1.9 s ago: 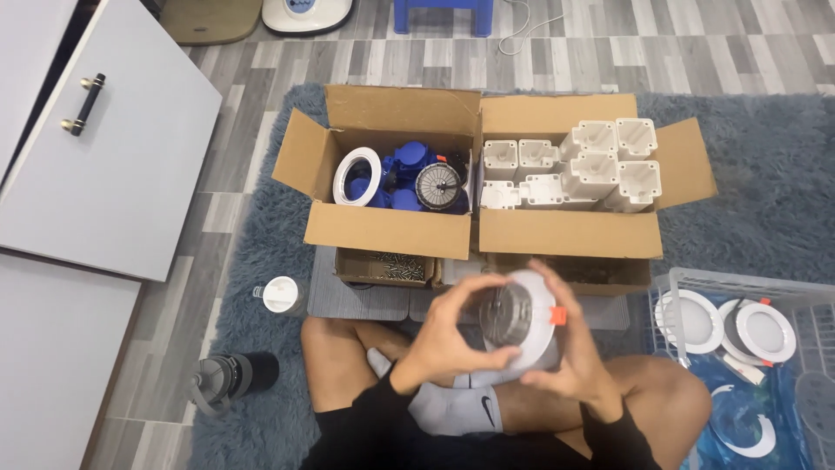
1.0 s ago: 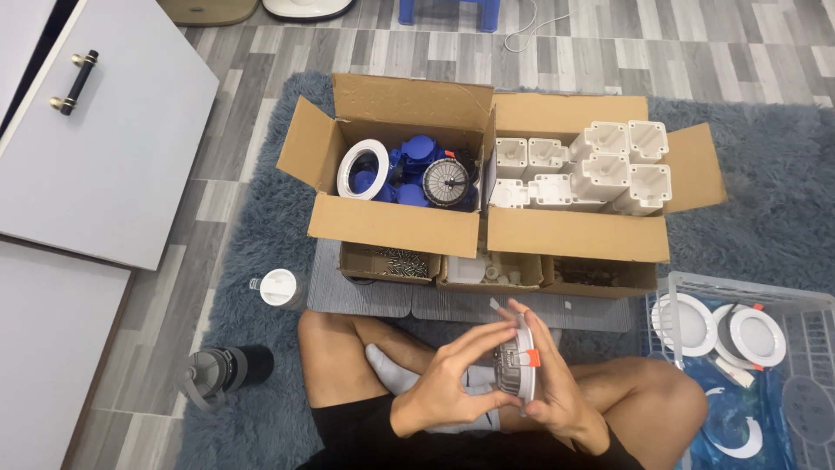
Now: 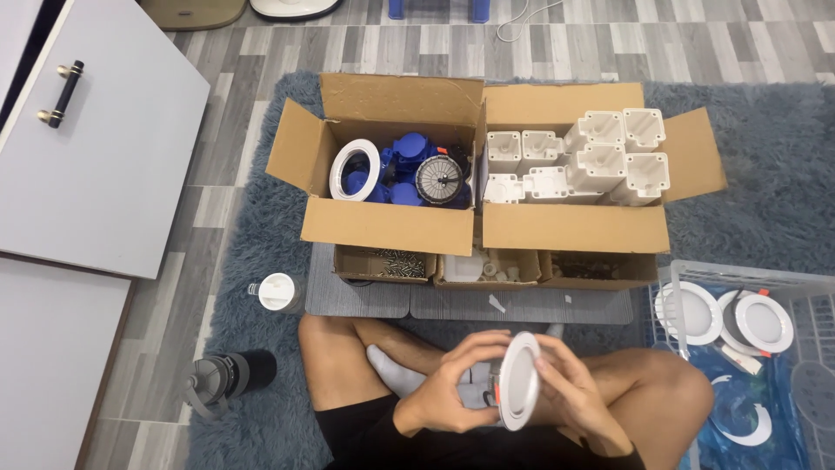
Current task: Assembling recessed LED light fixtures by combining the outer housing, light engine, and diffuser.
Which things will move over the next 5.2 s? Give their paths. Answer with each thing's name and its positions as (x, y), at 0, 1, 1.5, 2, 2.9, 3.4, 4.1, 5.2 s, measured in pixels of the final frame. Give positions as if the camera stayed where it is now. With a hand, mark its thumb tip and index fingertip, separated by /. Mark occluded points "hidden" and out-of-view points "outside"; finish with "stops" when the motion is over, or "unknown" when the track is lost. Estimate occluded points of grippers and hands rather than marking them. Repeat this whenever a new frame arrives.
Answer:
assembled white downlight with orange clips: (517, 381) outside (806, 306) (700, 305) (689, 308) stops
white ring housing: (355, 171) (355, 171) (355, 171) (355, 171) (355, 171) (355, 171) (355, 171) (368, 154)
left hand: (496, 413)/(510, 353) (422, 379)/(421, 368) (430, 370)/(432, 363) (431, 367)/(431, 360) (403, 318)/(396, 320) (132, 432)/(131, 442) (316, 275)/(310, 283) (384, 174)/(378, 151)
right hand: (543, 367)/(528, 341) outside (819, 343)/(812, 334) (724, 325)/(719, 319) (724, 340)/(738, 358) unknown

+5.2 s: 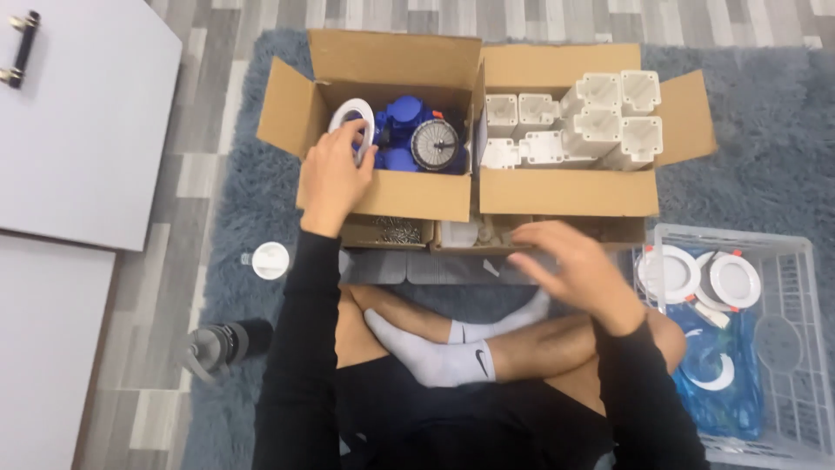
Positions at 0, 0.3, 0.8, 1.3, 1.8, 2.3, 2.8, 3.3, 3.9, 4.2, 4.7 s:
white ring housing: (352, 129) (386, 146) (434, 216) (449, 216) (450, 215) (457, 218) stops
frosted white diffuser disc: (458, 232) (458, 232) (466, 238) (474, 245) (484, 252) (510, 228) (459, 221) stops
left hand: (370, 151)/(362, 126) (370, 177)/(348, 137) (419, 240)/(419, 215) (438, 252)/(428, 218) (440, 259)/(430, 218) (447, 260)/(438, 228) (455, 261)/(441, 228) (457, 262)/(443, 230) (458, 264)/(445, 228) (458, 263)/(449, 230) (460, 263)/(454, 234)
right hand: (518, 253)/(517, 241) (455, 264)/(458, 243) (427, 265)/(444, 255) (441, 269)/(456, 248) (497, 259)/(482, 259) (527, 220)/(529, 202) (474, 213)/(478, 196) (474, 215)/(480, 201) (471, 221)/(477, 203) (471, 219)/(476, 211) (469, 228)/(473, 216)

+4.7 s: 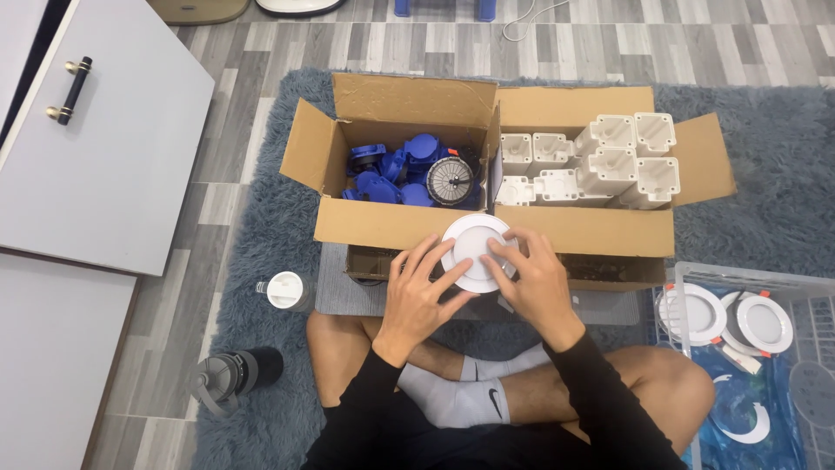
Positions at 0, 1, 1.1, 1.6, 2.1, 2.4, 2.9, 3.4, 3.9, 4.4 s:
round gray LED light engine: (451, 180) (453, 178) (453, 176) (444, 158) (453, 242) (481, 291) (502, 299) (498, 284) (490, 262) (483, 250)
left hand: (476, 291)/(471, 263) (457, 197)/(453, 153) (458, 193)/(452, 151) (463, 181)/(445, 136) (481, 269)/(455, 218) (508, 316)/(482, 264) (486, 317)/(483, 269) (493, 302)/(486, 252) (485, 278)/(475, 232) (474, 258)/(473, 229)
right hand: (485, 257)/(489, 245) (486, 295)/(504, 256) (489, 298)/(508, 258) (502, 300)/(522, 262) (502, 311)/(525, 268) (481, 327)/(513, 281) (515, 312)/(529, 273) (512, 288)/(517, 254) (507, 269)/(515, 237) (493, 257)/(499, 232)

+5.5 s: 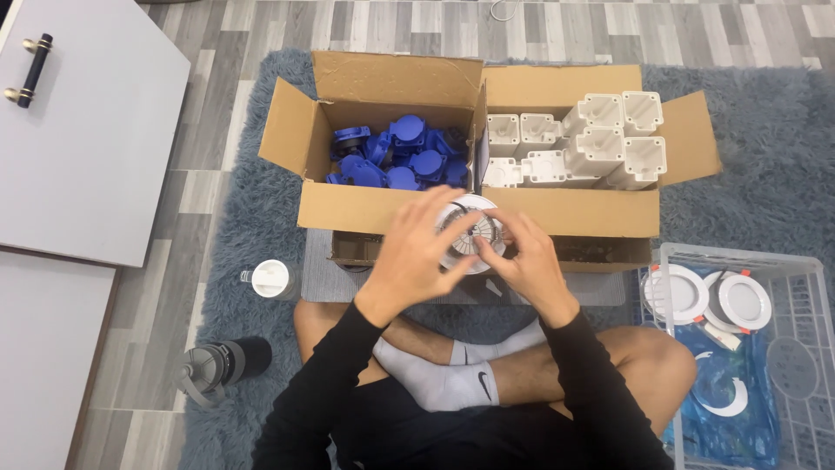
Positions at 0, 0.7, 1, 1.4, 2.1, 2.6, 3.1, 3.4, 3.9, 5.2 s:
white ring housing: (470, 234) (483, 253) (503, 307) (504, 319) (509, 326) (501, 327) (484, 340) (488, 339) (477, 333) (470, 344)
round gray LED light engine: (471, 232) (472, 255) (485, 303) (483, 319) (490, 329) (485, 333) (459, 330) (466, 326) (477, 320) (475, 319)
frosted white diffuser disc: hidden hidden hidden hidden hidden hidden (487, 339) (490, 339) (477, 339) (470, 346)
left hand: (471, 255)/(481, 207) (478, 289)/(483, 222) (491, 344)/(488, 266) (485, 364)/(490, 291) (502, 372)/(499, 297) (499, 369)/(491, 303) (475, 378)/(470, 311) (463, 368)/(469, 313) (447, 345)/(462, 308) (444, 353)/(454, 313)
right hand: (473, 241)/(485, 211) (491, 275)/(510, 227) (483, 364)/(514, 248) (489, 371)/(498, 269) (502, 376)/(505, 275) (496, 369)/(492, 276) (513, 316)/(487, 278) (512, 316)/(497, 292) (502, 347)/(497, 300) (493, 358)/(490, 317)

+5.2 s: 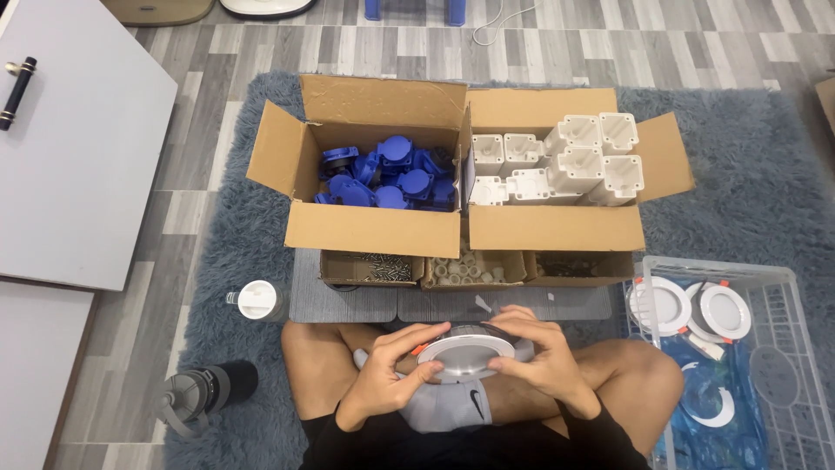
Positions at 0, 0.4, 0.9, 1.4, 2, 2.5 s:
white ring housing: (466, 356) (468, 360) (519, 350) (732, 317) (659, 299) (665, 296)
frosted white diffuser disc: (466, 359) (468, 361) (519, 350) (732, 317) (659, 299) (665, 296)
left hand: (440, 367)/(449, 326) (442, 371)/(450, 334) (470, 367)/(478, 331) (455, 363)/(457, 342) (429, 380)/(428, 367) (430, 295)/(439, 276)
right hand: (488, 371)/(484, 330) (493, 375)/(487, 334) (549, 344)/(540, 317) (759, 328)/(742, 320) (682, 301)/(688, 305) (681, 303)/(703, 298)

